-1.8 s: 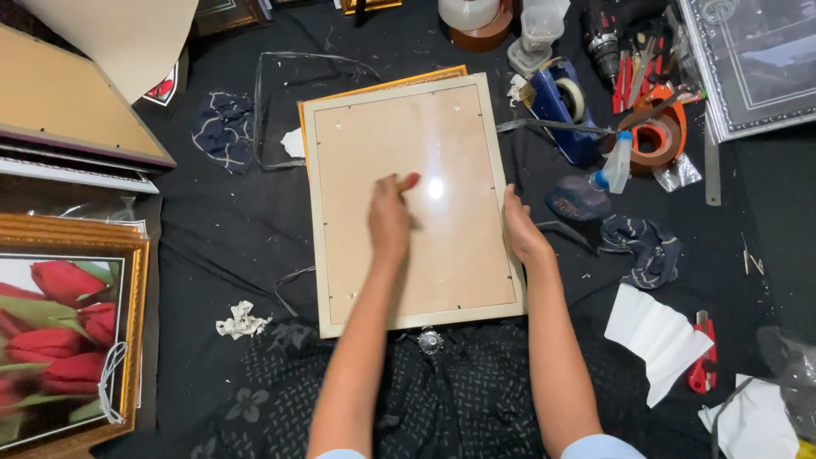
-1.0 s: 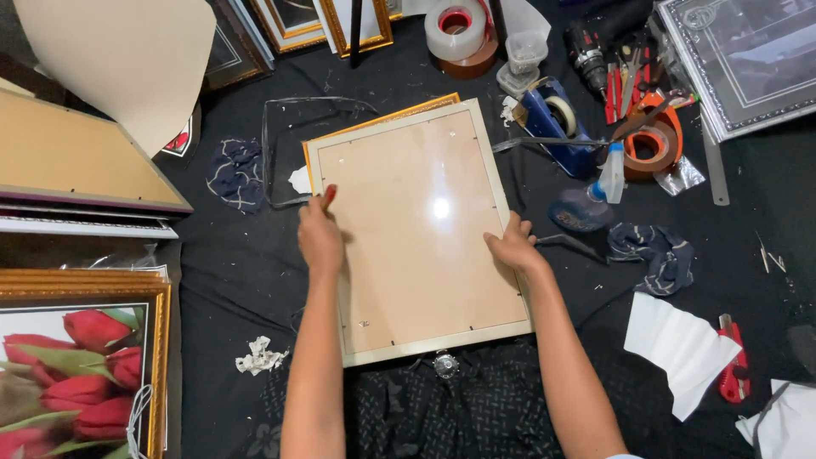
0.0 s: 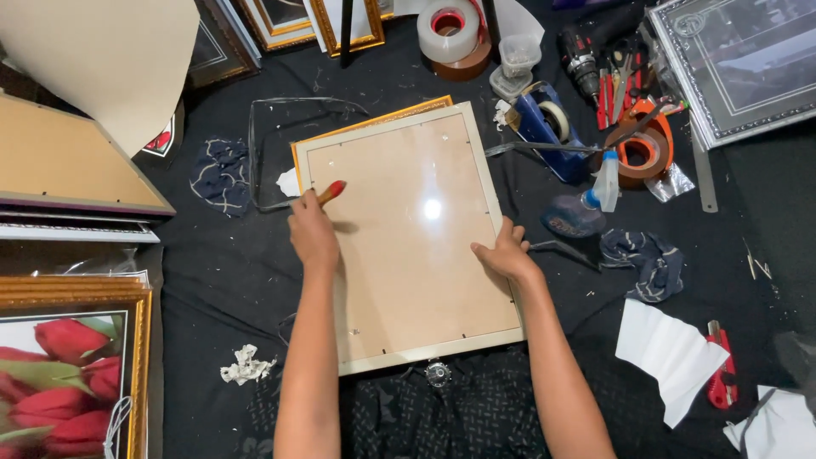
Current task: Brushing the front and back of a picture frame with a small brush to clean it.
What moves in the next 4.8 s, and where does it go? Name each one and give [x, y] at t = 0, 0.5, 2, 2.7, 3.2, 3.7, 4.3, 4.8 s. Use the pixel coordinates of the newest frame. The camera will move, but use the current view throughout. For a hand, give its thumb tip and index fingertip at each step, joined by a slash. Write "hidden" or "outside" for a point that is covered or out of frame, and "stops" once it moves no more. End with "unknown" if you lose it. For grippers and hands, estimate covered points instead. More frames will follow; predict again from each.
small wooden brush with red-tipped handle: [321, 199] [490, 174] [334, 162] [344, 134] [420, 111] [393, 103] [405, 126] [356, 130]
left hand: [316, 211]/[312, 203] [502, 173]/[491, 162] [324, 166]/[322, 164] [349, 136]/[345, 129] [417, 131]/[419, 117] [409, 109]/[396, 98] [401, 137]/[403, 126] [370, 133]/[360, 130]

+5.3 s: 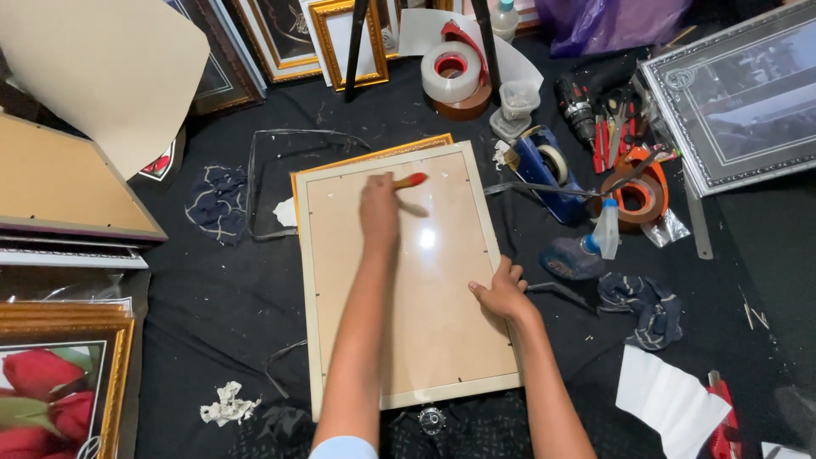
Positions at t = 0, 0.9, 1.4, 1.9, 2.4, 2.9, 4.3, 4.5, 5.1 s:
small wooden brush with red-tipped handle: [398, 185] [358, 205] [424, 207] [386, 237] [430, 242] [426, 265] [517, 328] [388, 333] [523, 348]
left hand: [390, 192]/[392, 178] [359, 212]/[359, 205] [433, 205]/[423, 198] [385, 242]/[383, 228] [437, 245]/[435, 245] [430, 274]/[426, 254] [519, 342]/[511, 321] [392, 345]/[391, 334] [539, 356]/[530, 345]
right hand: [472, 287]/[501, 262] [472, 285]/[501, 261] [474, 286]/[501, 260] [491, 259]/[505, 262] [513, 238]/[486, 252] [519, 233]/[487, 247] [533, 243]/[498, 253] [528, 243]/[496, 255] [525, 245]/[497, 255]

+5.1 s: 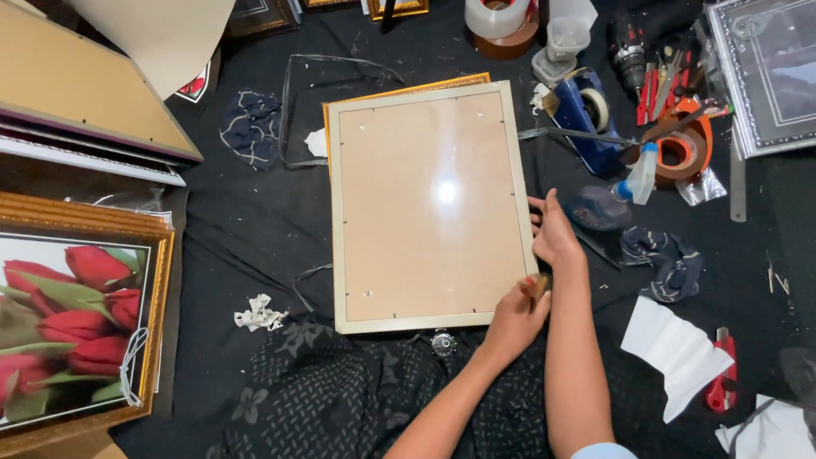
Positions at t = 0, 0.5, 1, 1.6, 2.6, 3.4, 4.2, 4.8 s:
small wooden brush with red-tipped handle: [537, 286] [345, 286] [529, 296] [349, 281] [392, 224] [402, 214] [442, 231] [428, 219]
left hand: [552, 292]/[544, 284] [341, 308]/[342, 292] [548, 303]/[538, 300] [336, 290]/[337, 280] [383, 237]/[385, 212] [399, 223]/[407, 206] [446, 239]/[446, 233] [435, 222]/[426, 227]
right hand: [553, 187]/[522, 198] [542, 186]/[517, 198] [543, 187]/[519, 199] [536, 182]/[515, 193] [530, 184]/[525, 193] [523, 177]/[528, 190] stops

